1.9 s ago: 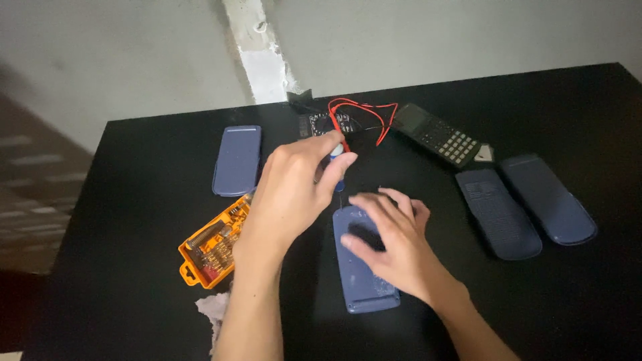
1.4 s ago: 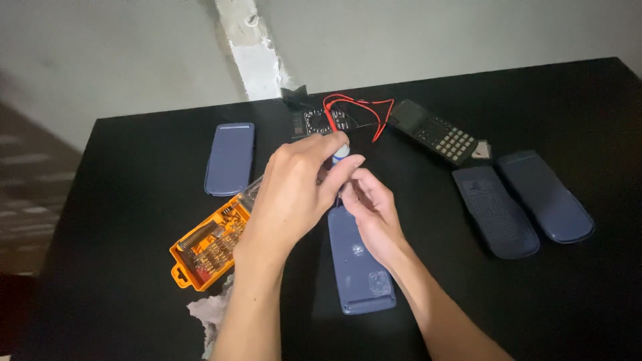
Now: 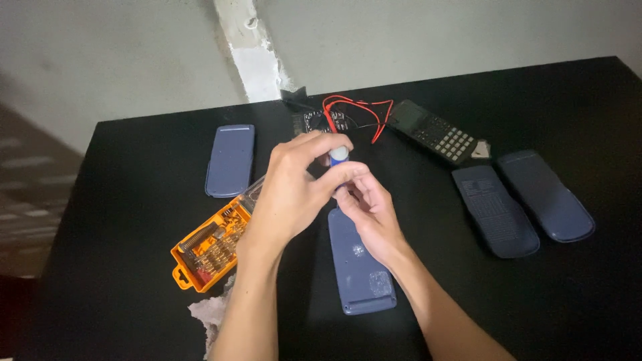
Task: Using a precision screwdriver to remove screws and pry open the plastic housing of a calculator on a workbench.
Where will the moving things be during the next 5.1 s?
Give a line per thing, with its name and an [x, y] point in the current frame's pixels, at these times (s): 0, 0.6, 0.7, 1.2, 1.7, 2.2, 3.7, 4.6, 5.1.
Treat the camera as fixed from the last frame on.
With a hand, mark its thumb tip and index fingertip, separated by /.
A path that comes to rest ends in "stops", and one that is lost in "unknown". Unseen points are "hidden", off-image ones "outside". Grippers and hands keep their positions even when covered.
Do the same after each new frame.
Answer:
left hand: [362, 163]/[350, 156] [360, 162]/[355, 151] [363, 163]/[353, 153] [349, 161]/[357, 145] [348, 164]/[365, 142] [360, 165]/[360, 151] [359, 171]/[356, 150] [348, 169]/[359, 136] [355, 164]/[355, 145]
right hand: [338, 191]/[334, 168] [341, 191]/[337, 178] [339, 190]/[333, 169] [340, 192]/[336, 179] [338, 190]/[330, 182] [340, 190]/[333, 166] [342, 191]/[338, 183] [338, 191]/[333, 180] [339, 189]/[334, 170]

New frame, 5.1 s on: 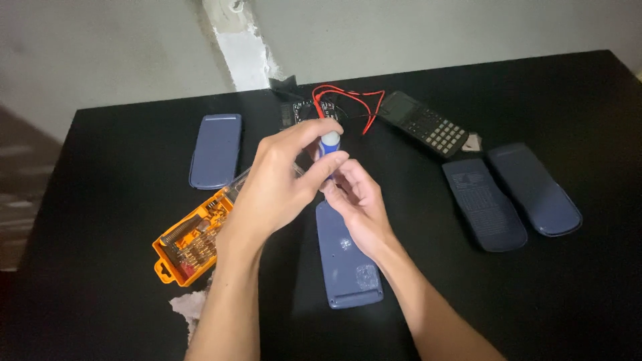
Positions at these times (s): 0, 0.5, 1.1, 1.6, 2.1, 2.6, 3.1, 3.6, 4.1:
left hand: [340, 156]/[341, 135] [328, 159]/[344, 130] [331, 161]/[351, 133] [343, 162]/[340, 141] [343, 160]/[337, 149] [328, 160]/[349, 131] [340, 159]/[336, 137] [335, 157]/[336, 142] [340, 156]/[347, 135]
right hand: [326, 181]/[321, 162] [325, 182]/[322, 160] [326, 181]/[319, 174] [327, 182]/[326, 175] [323, 182]/[322, 169] [325, 183]/[320, 172] [323, 183]/[319, 164] stops

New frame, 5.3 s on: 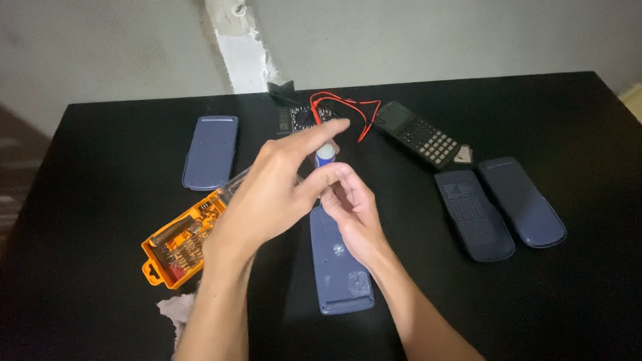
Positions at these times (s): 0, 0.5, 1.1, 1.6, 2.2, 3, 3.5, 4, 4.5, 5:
left hand: [343, 166]/[348, 123] [338, 166]/[343, 142] [338, 164]/[346, 145] [347, 166]/[352, 127] [349, 167]/[346, 152] [342, 166]/[345, 146] [340, 163]/[347, 145] [347, 163]/[349, 129] [351, 166]/[339, 154] [340, 164]/[347, 147]
right hand: [323, 188]/[320, 163] [321, 190]/[319, 168] [323, 190]/[320, 171] [321, 188]/[321, 181] [319, 191]/[319, 171] [322, 188]/[318, 171] [321, 188]/[319, 167] [324, 188]/[320, 161] [322, 188]/[321, 161] [324, 190]/[320, 166]

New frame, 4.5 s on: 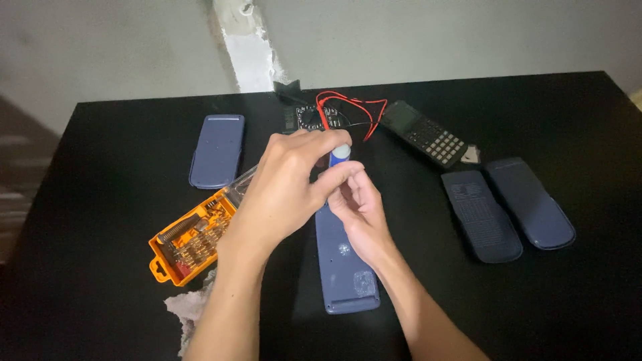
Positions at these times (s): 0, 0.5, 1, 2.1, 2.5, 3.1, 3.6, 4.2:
left hand: [360, 165]/[347, 153] [349, 163]/[355, 146] [362, 169]/[346, 156] [345, 166]/[359, 137] [351, 165]/[345, 151] [348, 164]/[349, 146] [350, 165]/[355, 146] [347, 165]/[359, 141]
right hand: [330, 187]/[328, 160] [331, 189]/[327, 165] [333, 187]/[326, 168] [334, 186]/[330, 180] [331, 188]/[328, 174] [332, 191]/[327, 167] [333, 186]/[332, 177] [332, 185]/[329, 175]

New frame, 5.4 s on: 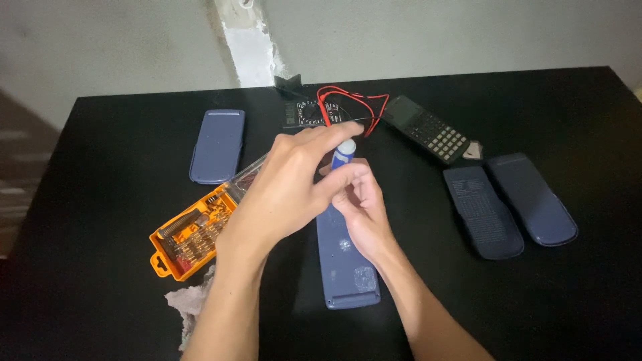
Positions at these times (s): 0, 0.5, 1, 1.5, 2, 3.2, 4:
left hand: [360, 165]/[364, 130] [352, 161]/[353, 144] [351, 163]/[362, 138] [358, 165]/[364, 127] [355, 161]/[352, 144] [352, 165]/[359, 131] [356, 164]/[360, 131]

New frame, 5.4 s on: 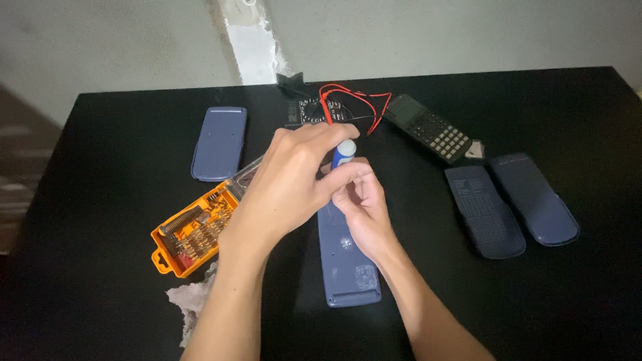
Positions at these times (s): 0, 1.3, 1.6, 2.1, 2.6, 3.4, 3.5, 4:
blue precision screwdriver: [342, 162] [343, 163] [343, 161] [344, 161] [344, 160] [334, 153] [323, 143] [300, 128]
left hand: [365, 167]/[356, 140] [343, 171]/[364, 136] [342, 169]/[360, 143] [344, 166]/[363, 138] [344, 166]/[363, 139] [340, 151]/[350, 120] [328, 136]/[331, 108] [295, 112]/[289, 79]
right hand: [334, 183]/[335, 175] [334, 182]/[329, 162] [335, 182]/[329, 169] [335, 180]/[329, 169] [335, 181]/[329, 167] [372, 163]/[343, 154] [398, 154]/[357, 144] [348, 182]/[358, 166]

